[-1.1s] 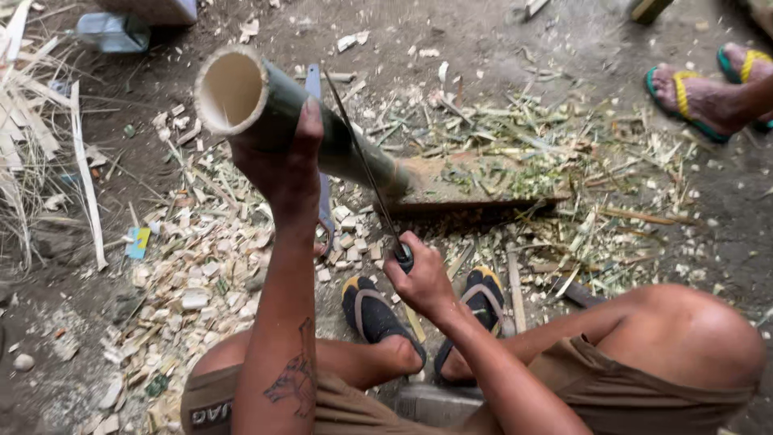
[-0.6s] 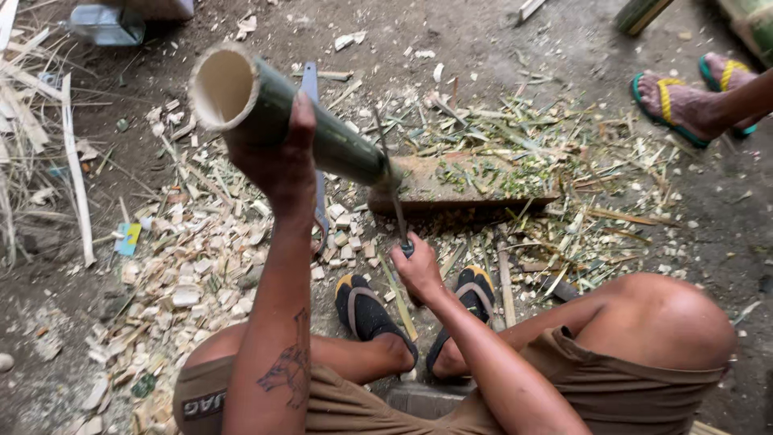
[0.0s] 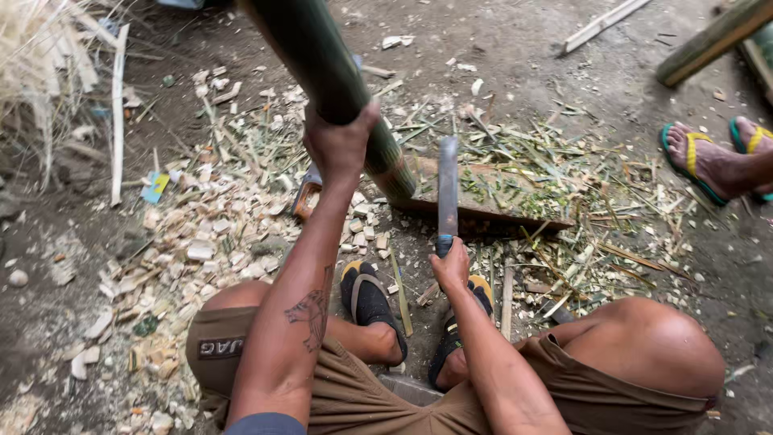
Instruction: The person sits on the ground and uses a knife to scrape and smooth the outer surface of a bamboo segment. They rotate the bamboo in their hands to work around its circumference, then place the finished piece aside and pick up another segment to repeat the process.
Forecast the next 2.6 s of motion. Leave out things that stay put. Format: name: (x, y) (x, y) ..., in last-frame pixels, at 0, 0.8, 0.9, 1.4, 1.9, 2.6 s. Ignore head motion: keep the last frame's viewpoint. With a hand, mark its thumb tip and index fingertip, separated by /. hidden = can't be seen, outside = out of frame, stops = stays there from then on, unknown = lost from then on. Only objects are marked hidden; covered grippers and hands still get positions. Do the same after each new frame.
green bamboo segment: (332, 85) outside outside hidden outside outside
long knife with black handle: (447, 196) (467, 206) stops
left hand: (377, 106)/(338, 95) outside/(89, 404) outside outside outside (264, 420)/(238, 427)
right hand: (435, 254)/(453, 240) outside/(138, 420) outside outside outside outside

